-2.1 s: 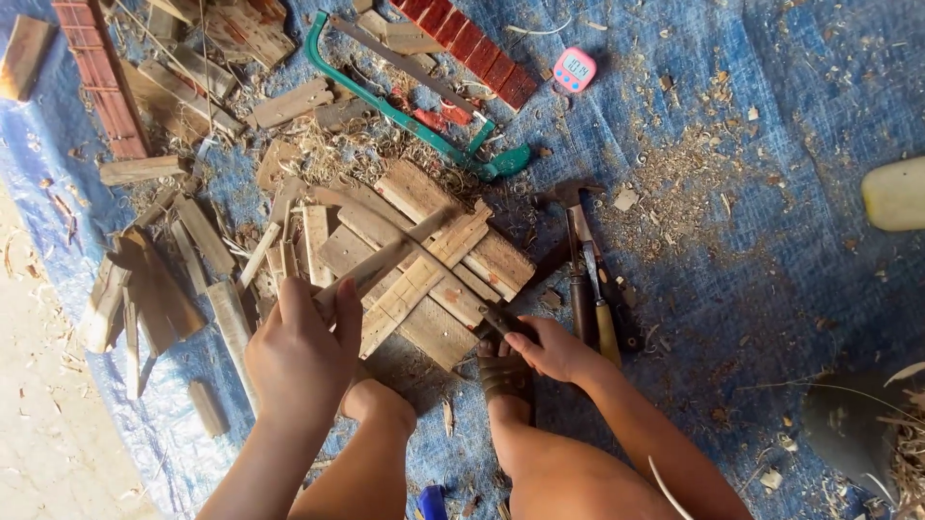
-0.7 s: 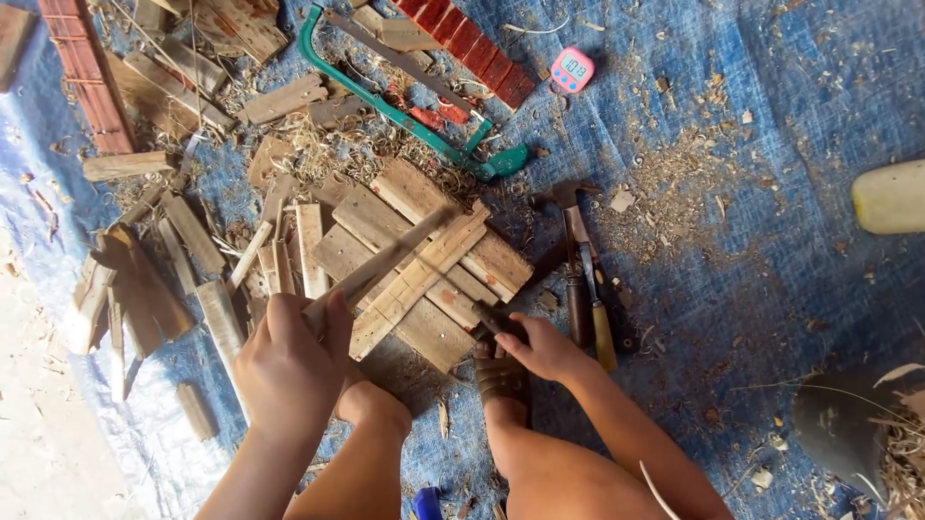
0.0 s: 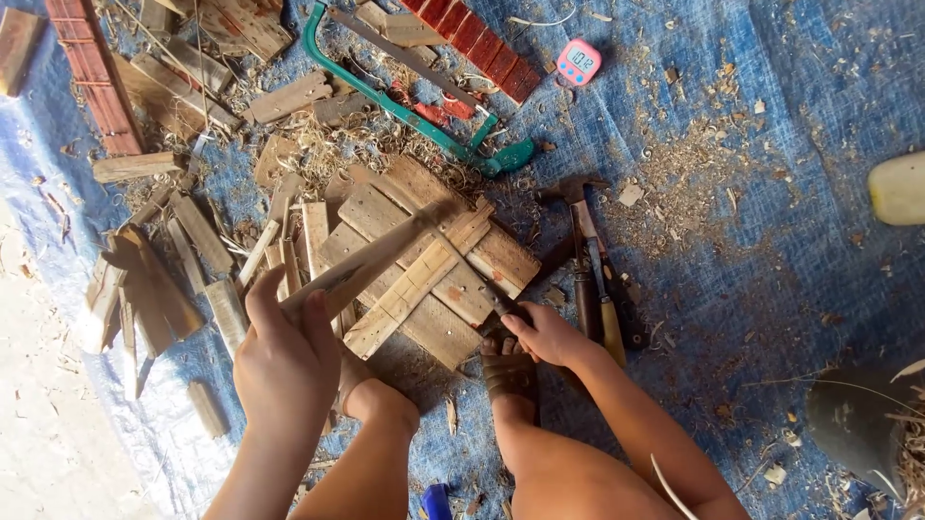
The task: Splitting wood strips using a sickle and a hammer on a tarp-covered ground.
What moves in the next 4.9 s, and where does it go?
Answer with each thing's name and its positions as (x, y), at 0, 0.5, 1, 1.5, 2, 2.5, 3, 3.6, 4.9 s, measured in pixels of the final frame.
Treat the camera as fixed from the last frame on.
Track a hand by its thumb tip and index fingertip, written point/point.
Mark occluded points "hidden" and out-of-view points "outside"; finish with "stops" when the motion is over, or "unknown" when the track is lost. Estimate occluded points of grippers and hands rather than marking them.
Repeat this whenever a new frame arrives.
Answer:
long-handled curved sickle: (474, 273) (469, 272) (459, 272) (455, 279) (439, 279) (426, 286) (435, 288) (483, 252) (475, 251)
long grey-brown wood strip: (369, 260) (362, 262) (361, 260) (371, 262) (359, 237) (362, 238) (357, 245) stops
left hand: (309, 296)/(272, 273) (306, 295)/(281, 293) (301, 297)/(277, 294) (350, 332)/(291, 249) (323, 273)/(288, 250) (326, 277)/(285, 274) (344, 286)/(298, 316) (347, 291)/(301, 316) (325, 291)/(303, 316)
right hand: (506, 321)/(514, 332) (504, 320)/(513, 334) (498, 327)/(501, 333) (494, 330)/(499, 344) (493, 334)/(497, 351) (492, 338)/(493, 343) (499, 337)/(504, 321) (520, 301)/(532, 306) (506, 295)/(522, 300)

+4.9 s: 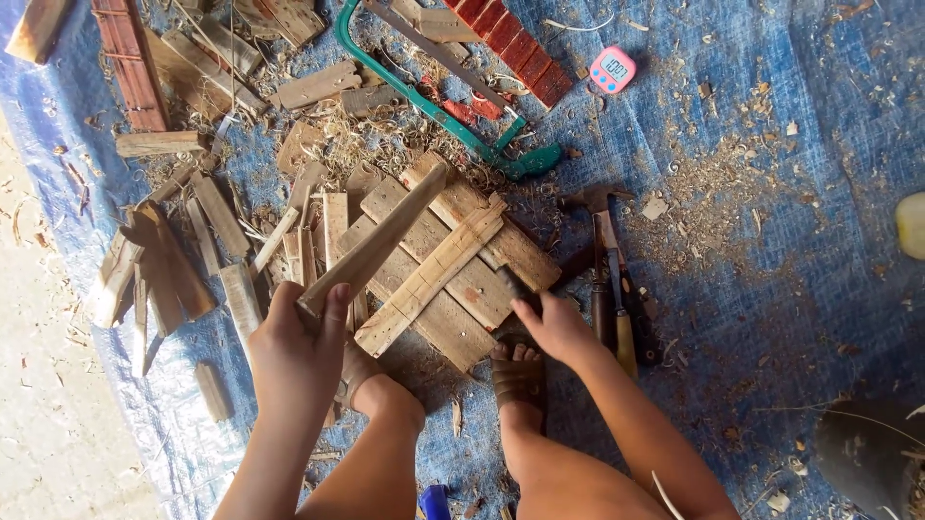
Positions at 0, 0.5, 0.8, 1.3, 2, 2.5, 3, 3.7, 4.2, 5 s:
long-handled curved sickle: (488, 254) (491, 261) (474, 269) (481, 264) (478, 264) (482, 263) (505, 261) (500, 267) (508, 267) (523, 263)
long grey-brown wood strip: (379, 243) (384, 245) (386, 245) (397, 245) (406, 237) (417, 241) (426, 246) (435, 242) (424, 243) (424, 247)
left hand: (341, 286)/(317, 309) (338, 312)/(325, 279) (352, 309)/(321, 283) (366, 312)/(333, 283) (367, 315)/(346, 286) (381, 320)/(375, 297) (364, 334)/(395, 281) (378, 328)/(409, 283) (376, 321)/(399, 274) (377, 324)/(384, 271)
right hand: (517, 302)/(532, 307) (526, 318)/(540, 323) (509, 328)/(524, 331) (510, 324)/(521, 329) (512, 325)/(526, 326) (514, 326)/(527, 329) (524, 320)/(532, 327) (524, 330)/(526, 341) (537, 332)/(544, 337) (543, 327)/(547, 333)

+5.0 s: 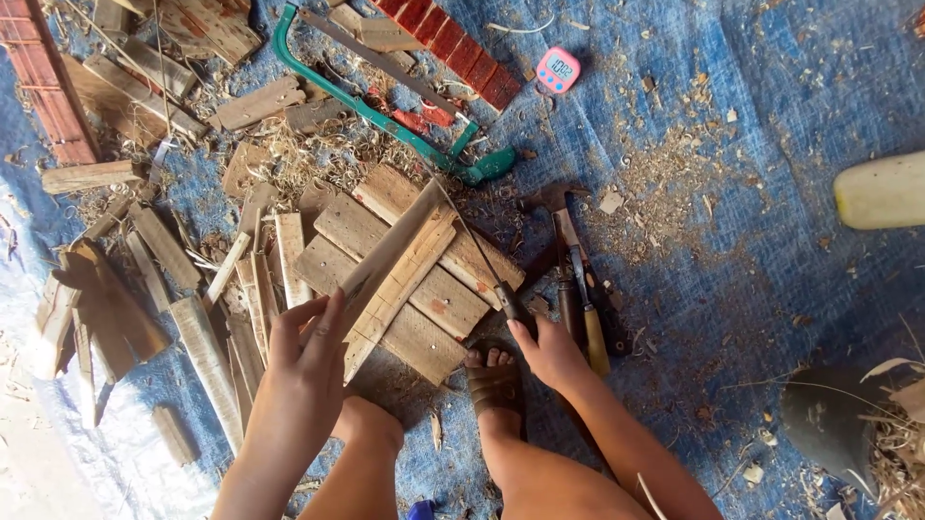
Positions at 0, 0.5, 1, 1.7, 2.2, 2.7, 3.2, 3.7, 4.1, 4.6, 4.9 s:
long-handled curved sickle: (488, 266) (470, 273) (473, 273) (462, 288) (464, 289) (459, 290) (462, 296) (453, 290) (463, 279) (463, 280) (479, 259)
long grey-brown wood strip: (379, 264) (376, 276) (381, 272) (382, 276) (383, 278) (382, 281) (369, 280) (363, 271) (360, 266) (357, 268) (349, 273)
left hand: (338, 348)/(338, 293) (348, 356)/(334, 300) (351, 358)/(343, 302) (356, 362)/(351, 307) (363, 361)/(354, 308) (366, 355)/(344, 309) (334, 338)/(309, 328) (330, 327)/(307, 328) (322, 320)/(306, 338) (323, 322)/(307, 333) (306, 325)/(295, 341)
right hand: (514, 328)/(519, 333) (502, 332)/(513, 340) (503, 334)/(512, 336) (502, 351)/(512, 345) (502, 351)/(512, 349) (496, 350)/(502, 348) (498, 350)/(504, 352) (499, 349)/(501, 356) (509, 333)/(513, 331) (500, 329)/(510, 322) (508, 321)/(524, 312)

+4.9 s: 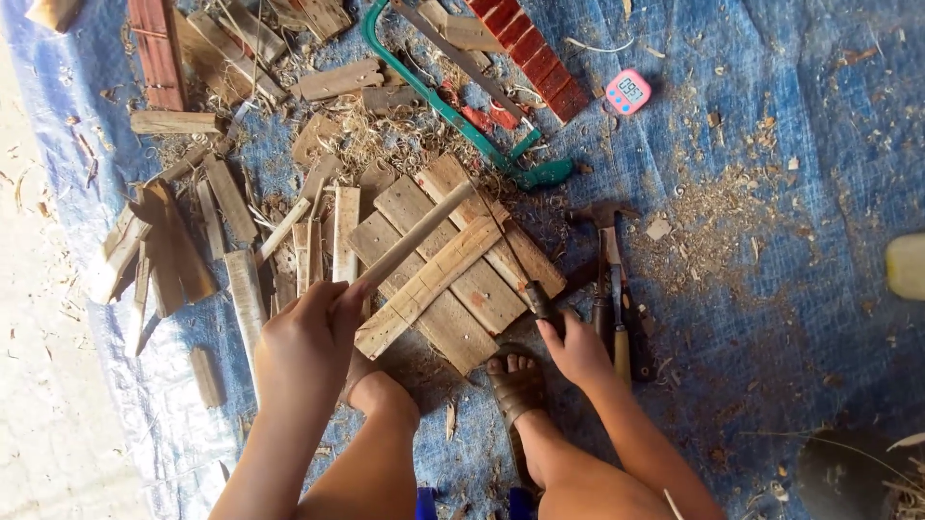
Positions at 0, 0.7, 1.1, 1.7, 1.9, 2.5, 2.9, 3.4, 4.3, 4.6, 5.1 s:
long-handled curved sickle: (516, 260) (555, 263) (546, 277) (558, 276) (565, 283) (549, 266) (543, 265) (545, 259) (536, 269) stops
long grey-brown wood strip: (405, 246) (357, 268) (310, 283) (308, 286) (319, 274) stops
pale yellowish wood strip: (429, 282) (429, 282) (429, 282) (429, 282) (429, 282) (468, 247) stops
left hand: (362, 285)/(348, 299) (273, 329)/(307, 335) (236, 355)/(269, 352) (299, 346)/(256, 353) (355, 313)/(333, 297) (414, 301)/(395, 299) stops
right hand: (536, 324)/(551, 320) (567, 331)/(573, 354) (565, 341)/(577, 347) (576, 345)/(576, 352) (585, 346)/(580, 375) (569, 325)/(576, 354) (563, 323)/(566, 344) (567, 316)/(568, 342) (566, 325)/(564, 337) stops

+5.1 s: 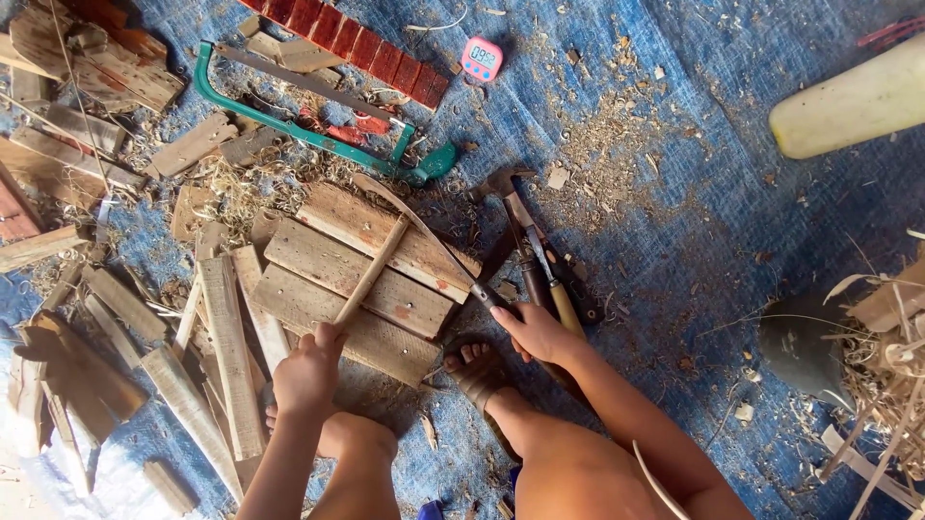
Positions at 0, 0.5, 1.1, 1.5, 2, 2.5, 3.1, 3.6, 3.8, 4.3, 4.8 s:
long-handled curved sickle: (458, 263) (458, 262) (459, 263) (471, 228) (458, 256) (455, 247) (458, 254) (457, 237) (468, 227) (456, 259) (464, 257)
right hand: (499, 312)/(506, 330) (499, 312)/(506, 336) (499, 309)/(505, 337) (510, 290)/(510, 316) (500, 302)/(511, 332) (495, 297)/(501, 322) (497, 299)/(504, 325) (499, 293)/(498, 307) (510, 286)/(508, 308) (498, 302)/(502, 313) (506, 299)/(517, 330)

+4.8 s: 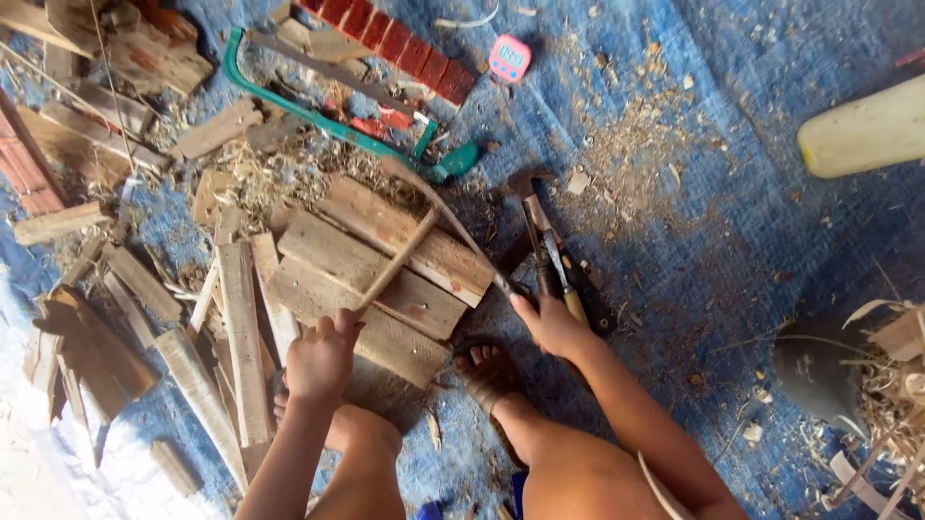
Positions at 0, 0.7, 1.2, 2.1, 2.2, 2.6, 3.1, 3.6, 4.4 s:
long-handled curved sickle: (480, 254) (475, 233) (472, 254) (476, 259) (475, 259) (502, 220) (479, 261) stops
pale yellowish wood strip: (395, 263) (395, 253) (389, 261) (392, 263) (391, 264) (396, 257) (395, 270) (387, 289) (396, 287)
left hand: (364, 327)/(340, 328) (364, 326)/(340, 328) (365, 326)/(340, 330) (365, 328)/(339, 329) (364, 329)/(339, 330) (364, 328)/(342, 330) (366, 328)/(345, 334) (368, 346)/(332, 356) (373, 348)/(339, 358)
right hand: (520, 299)/(529, 331) (513, 289)/(520, 322) (512, 302)/(515, 311) (510, 300)/(518, 333) (507, 302)/(514, 337) (531, 282)/(525, 310) (515, 306)/(525, 335) (520, 314)/(528, 338) (512, 302)/(519, 337)

